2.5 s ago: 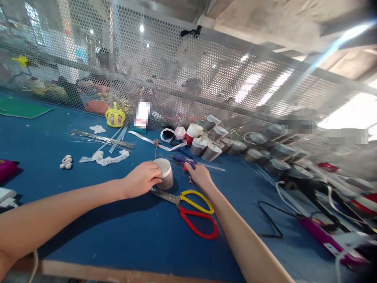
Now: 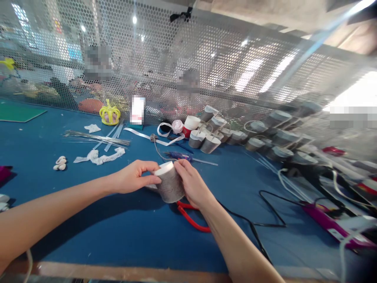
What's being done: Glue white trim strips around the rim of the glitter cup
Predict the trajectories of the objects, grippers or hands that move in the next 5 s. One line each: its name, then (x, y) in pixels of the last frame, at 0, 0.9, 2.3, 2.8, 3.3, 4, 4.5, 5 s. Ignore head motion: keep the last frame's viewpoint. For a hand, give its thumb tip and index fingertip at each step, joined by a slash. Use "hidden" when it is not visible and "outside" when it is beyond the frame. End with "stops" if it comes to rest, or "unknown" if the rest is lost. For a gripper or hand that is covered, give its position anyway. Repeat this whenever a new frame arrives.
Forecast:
silver glitter cup with white rim: (170, 183) (163, 184) (166, 172) (161, 170) stops
blue hot glue gun: (182, 157) (182, 157) (184, 160) (192, 146) (189, 165) (183, 172) stops
thin silvery trim cord: (158, 151) (157, 150) (152, 146) stops
left hand: (161, 180)/(162, 183) (163, 182)/(162, 184) (158, 173)/(154, 178) (154, 170)/(151, 174) (153, 167)/(149, 172) stops
right hand: (174, 161)/(174, 169) (167, 170)/(167, 172) (189, 156)/(190, 160) (190, 158)/(194, 153) (181, 174)/(192, 184) (181, 177)/(182, 182) stops

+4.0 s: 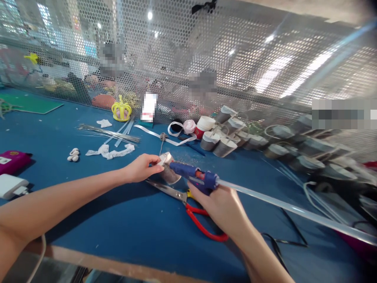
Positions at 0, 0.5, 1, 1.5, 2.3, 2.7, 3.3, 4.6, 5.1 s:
blue hot glue gun: (197, 175) (197, 176) (198, 174) (197, 175) (202, 172) (197, 176) (202, 172) (206, 167) (206, 166)
right hand: (194, 180)/(194, 185) (193, 180)/(194, 187) (194, 180)/(195, 186) (193, 180)/(194, 187) (198, 179)/(197, 185) (195, 182)/(194, 187) (198, 177)/(198, 186) (196, 175)/(205, 189) (196, 176)/(205, 191)

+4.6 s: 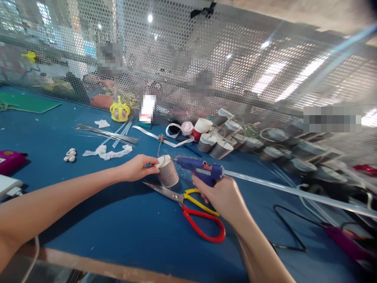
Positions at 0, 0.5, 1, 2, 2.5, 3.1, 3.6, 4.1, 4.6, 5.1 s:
silver glitter cup with white rim: (167, 171) (167, 171) (167, 172) (165, 166) (167, 168) (168, 169) (172, 173) (174, 177) (173, 174) (170, 176)
blue hot glue gun: (202, 169) (202, 168) (203, 170) (191, 155) (197, 157) stops
thin silvery trim cord: (159, 146) (158, 146) (159, 146) (159, 140) (161, 140) (170, 147) stops
left hand: (158, 170)/(156, 174) (159, 170)/(155, 174) (158, 170)/(155, 174) (161, 169)/(157, 173) (160, 172)/(160, 176) (161, 164)/(160, 168) (162, 168)/(163, 172) (164, 171)/(163, 174) (163, 172)/(165, 171) (168, 174)/(163, 176)
right hand: (193, 176)/(202, 191) (193, 177)/(202, 192) (193, 179)/(207, 196) (191, 157)/(201, 167) (160, 148)/(163, 157) (196, 143)/(191, 149) (190, 147)/(186, 153) (180, 152)/(181, 163) (181, 154)/(177, 165) (177, 156)/(178, 166)

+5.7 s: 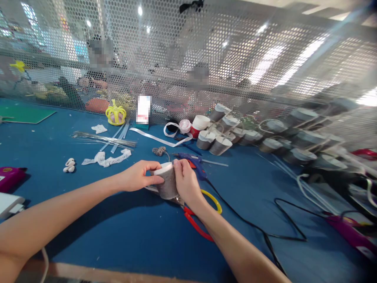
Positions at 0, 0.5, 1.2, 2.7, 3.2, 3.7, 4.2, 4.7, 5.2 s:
silver glitter cup with white rim: (167, 182) (166, 181) (170, 184) (166, 172) stops
blue hot glue gun: (193, 161) (193, 161) hidden (190, 159) (194, 155) (205, 164) (197, 180) (194, 182) (193, 182)
thin silvery trim cord: (166, 153) (165, 154) (152, 135) (134, 146) (136, 147) stops
left hand: (164, 180)/(159, 180) (163, 178)/(159, 184) (165, 179)/(158, 185) (161, 169)/(157, 175) stops
right hand: (176, 161)/(175, 171) (172, 162)/(172, 168) (148, 121)/(152, 123) (189, 153)/(195, 159) (203, 165)/(202, 161) (194, 177)/(191, 175) (185, 186)/(188, 186) (184, 186)/(190, 192) (183, 187)/(189, 193)

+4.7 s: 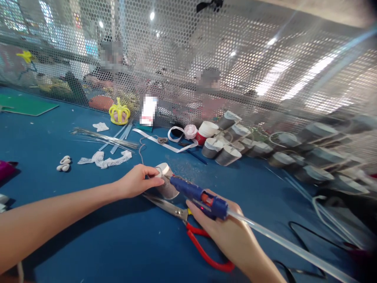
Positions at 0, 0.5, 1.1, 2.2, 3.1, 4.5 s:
left hand: (163, 181)/(160, 188) (164, 181)/(158, 189) (163, 182)/(159, 189) (162, 182)/(155, 188) stops

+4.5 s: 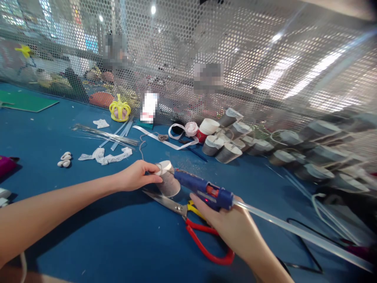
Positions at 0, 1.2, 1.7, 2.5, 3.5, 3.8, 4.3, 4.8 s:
silver glitter cup with white rim: (168, 180) (168, 179) (168, 180) (169, 180) (167, 181) (167, 184) (169, 181) (174, 190)
blue hot glue gun: (206, 189) (210, 184) (208, 189) (210, 184) (192, 165) (187, 166) stops
thin silvery trim cord: (140, 146) (141, 144) (140, 145) (141, 145) (137, 145) (137, 146) (145, 154) (148, 153)
left hand: (162, 179)/(154, 184) (161, 180)/(155, 183) (161, 180)/(155, 183) (161, 180)/(154, 184) (164, 186)/(157, 189) (164, 187)/(157, 190) (164, 181)/(158, 184) (166, 187)/(163, 191)
right hand: (195, 193)/(196, 201) (200, 190)/(197, 195) (197, 194)/(199, 203) (198, 191)/(202, 198) (193, 163)/(196, 166) (162, 162)/(162, 174) (183, 165)/(182, 170) (185, 168)/(181, 167)

